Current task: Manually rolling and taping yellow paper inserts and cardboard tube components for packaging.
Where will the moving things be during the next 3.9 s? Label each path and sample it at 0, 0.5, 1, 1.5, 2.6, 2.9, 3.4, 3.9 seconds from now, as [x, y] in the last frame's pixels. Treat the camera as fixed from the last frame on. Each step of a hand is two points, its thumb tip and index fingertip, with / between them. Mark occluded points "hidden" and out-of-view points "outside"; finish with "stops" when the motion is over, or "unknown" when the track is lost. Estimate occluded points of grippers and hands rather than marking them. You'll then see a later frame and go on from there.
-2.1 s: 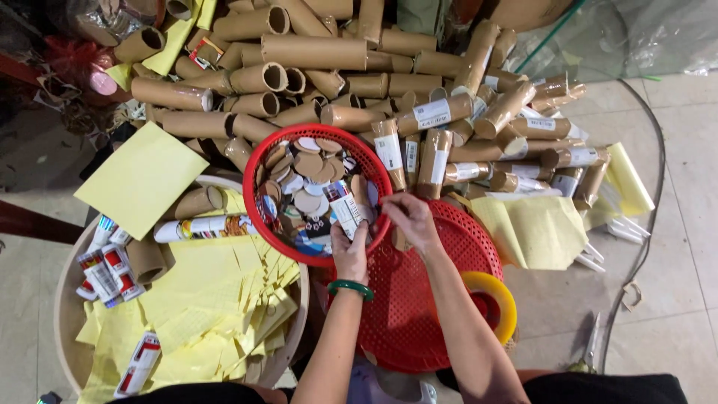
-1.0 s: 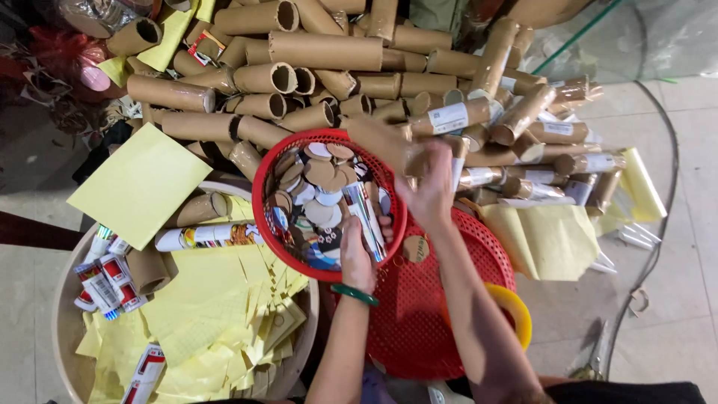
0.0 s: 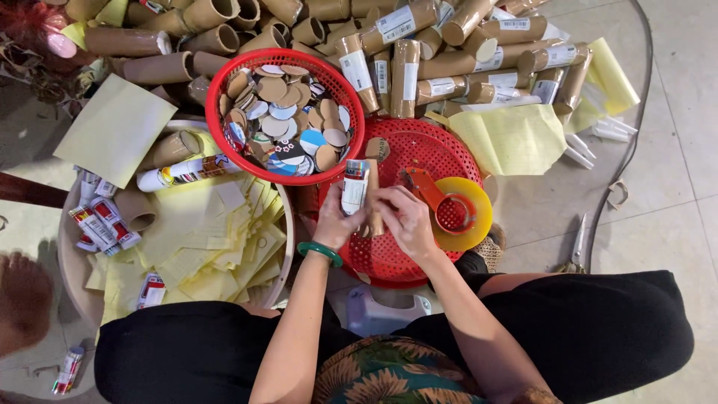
shiny pack of colored pens: [355, 187] [375, 208] [368, 200] [346, 195] [361, 190] [372, 199] [347, 183] [293, 187]
white barcode label: [353, 194] [370, 214] [368, 205] [357, 212] [379, 186] [385, 182] [383, 188] [351, 173]
white label backing paper: hidden hidden hidden hidden hidden hidden [383, 196] [448, 148]
left hand: [368, 209]/[352, 184] [375, 236]/[369, 201] [364, 199]/[367, 186] [356, 206]/[360, 195] [379, 200]/[367, 185] [383, 202]/[370, 187] [370, 201]/[359, 188] [314, 187]/[309, 177]
right hand: [381, 202]/[378, 190] [404, 181]/[411, 184] [381, 199]/[378, 180] [390, 199]/[382, 200] [397, 200]/[395, 196] [395, 202]/[391, 201] [395, 202]/[396, 197] [473, 161]/[470, 159]

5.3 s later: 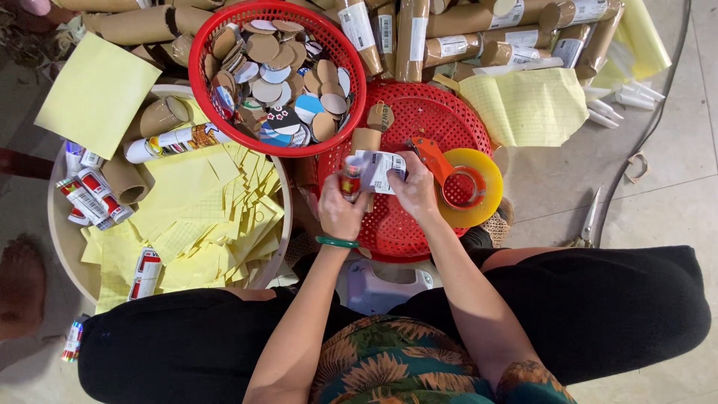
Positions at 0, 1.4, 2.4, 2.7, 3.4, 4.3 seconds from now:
shiny pack of colored pens: [351, 180] [339, 173] [360, 175] [361, 169] [368, 169] [370, 165]
brown cardboard tube: [365, 163] [382, 174] [368, 180] stops
left hand: [366, 186]/[343, 173] [368, 183]/[359, 169] [338, 171]/[351, 154] [279, 170]/[287, 167] [247, 168]/[243, 163] [244, 172]/[245, 166]
right hand: [390, 173]/[395, 158] [391, 158]/[388, 142] [357, 186]/[362, 162] [362, 171]/[360, 160] [369, 173]/[367, 164] [375, 167]/[371, 157]

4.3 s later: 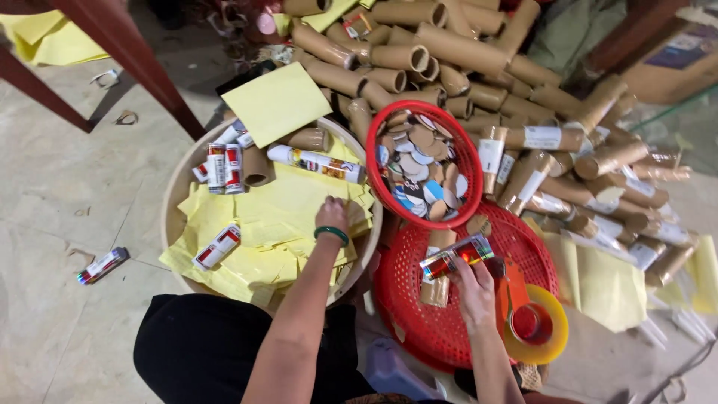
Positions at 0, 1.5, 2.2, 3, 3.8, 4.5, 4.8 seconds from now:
shiny pack of colored pens: [457, 257] [496, 263] [549, 258] [455, 246] hidden hidden hidden
yellow paper sheet: [305, 202] [450, 280] [472, 243] [473, 213] [462, 224] [450, 238] [433, 238]
left hand: [338, 209]/[340, 205] [458, 238]/[460, 235] [435, 237]/[448, 237] [435, 231]/[443, 229] [457, 244]/[454, 234] [453, 247]/[455, 232] [439, 234]/[432, 221]
right hand: [461, 261]/[459, 252] [496, 270]/[493, 260] [538, 276]/[571, 252] [453, 289]/[464, 259] [464, 266]/[486, 249] [460, 271]/[471, 257] [455, 277]/[477, 253]

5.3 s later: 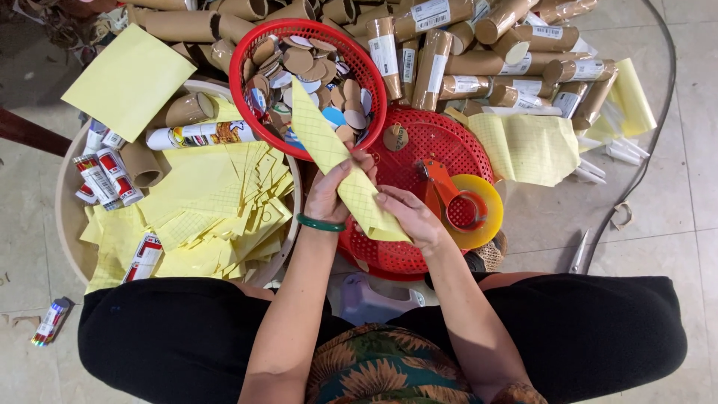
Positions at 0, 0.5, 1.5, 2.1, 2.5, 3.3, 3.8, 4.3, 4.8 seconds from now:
brown cardboard tube: hidden [369, 195] [370, 206] [371, 190] [372, 188] [393, 195] [392, 189] [389, 191] [385, 187]
yellow paper sheet: [342, 166] [329, 173] [262, 145] [302, 125] [372, 172] [396, 187] [396, 179] [393, 187] [385, 181]
left hand: [350, 165]/[351, 146] [324, 155]/[328, 153] [294, 144]/[268, 133] [346, 153]/[324, 135] [386, 184]/[372, 156] [406, 201]/[393, 168] [402, 196]/[385, 164] [403, 201]/[392, 163] [398, 196]/[383, 159]
right hand: [379, 199]/[370, 191] [377, 201]/[370, 178] [366, 218]/[381, 172] [369, 215]/[375, 171] [379, 206]/[391, 158] [382, 195]/[383, 171] [370, 192]/[387, 168] [395, 177]/[383, 171] [401, 183]/[397, 172]

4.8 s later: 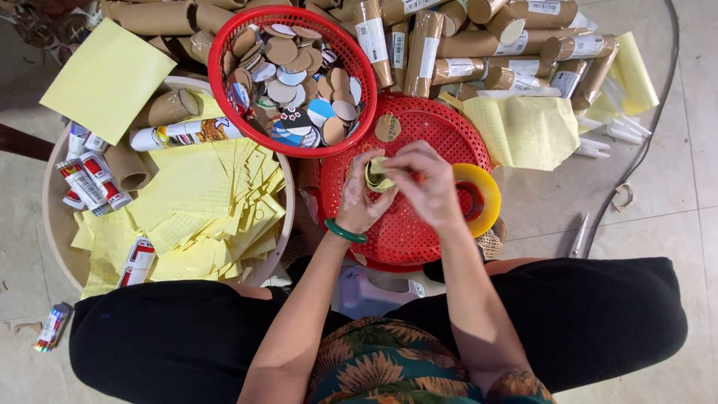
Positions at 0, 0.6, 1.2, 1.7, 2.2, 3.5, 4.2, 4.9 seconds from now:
brown cardboard tube: [379, 178] [392, 191] [380, 180] [376, 178] [371, 166] stops
yellow paper sheet: [379, 173] [392, 187] [380, 175] [376, 173] [370, 161] [371, 155] hidden hidden
blue and white cardboard disc: [320, 112] [320, 112] [320, 112] [320, 112] [320, 112] [357, 120] [369, 152] [367, 157]
orange tape dispenser with yellowish tape roll: [464, 198] [464, 198] [464, 198] [464, 198] [464, 198] [456, 187] [447, 175] [449, 184]
left hand: [393, 188]/[376, 149] [397, 204]/[399, 166] [377, 173]/[388, 159] [363, 168]/[374, 155] [347, 153]/[368, 140] [337, 121]/[336, 113] [354, 152]/[354, 141] [351, 148]/[349, 144]
right hand: [395, 174]/[390, 163] [396, 186]/[396, 163] [388, 171]/[391, 157] [386, 172]/[387, 156] [386, 159]/[393, 149] [416, 212]/[446, 164] [423, 202]/[461, 155] [451, 218]/[465, 157]

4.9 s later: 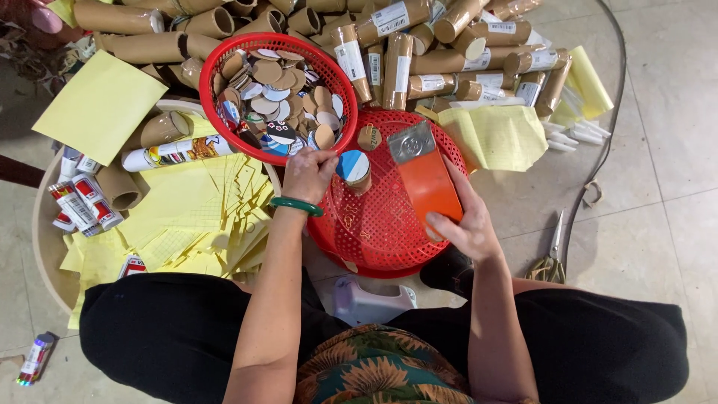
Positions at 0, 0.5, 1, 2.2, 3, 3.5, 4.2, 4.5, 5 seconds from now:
blue and white cardboard disc: [352, 165] hidden hidden [371, 169] [357, 157] [342, 168] stops
orange tape dispenser with yellowish tape roll: [426, 183] [408, 206] [402, 210] [424, 211] [424, 195] [422, 198] [395, 194] [437, 210] [422, 203]
left hand: [337, 158]/[335, 154] [377, 138]/[388, 154] [371, 168]/[377, 170] [351, 149]/[347, 150] [365, 181]/[357, 138] [346, 158]/[347, 124] [342, 145]/[343, 148] [304, 145]/[308, 153] [357, 159]/[345, 140]
right hand: [431, 215]/[441, 159] [424, 245]/[426, 179] [421, 252]/[418, 183] [422, 224]/[428, 184] [419, 211]/[435, 169] [434, 224]/[434, 174] [420, 219]/[409, 177] [449, 230]/[437, 182] [423, 220]/[424, 181]

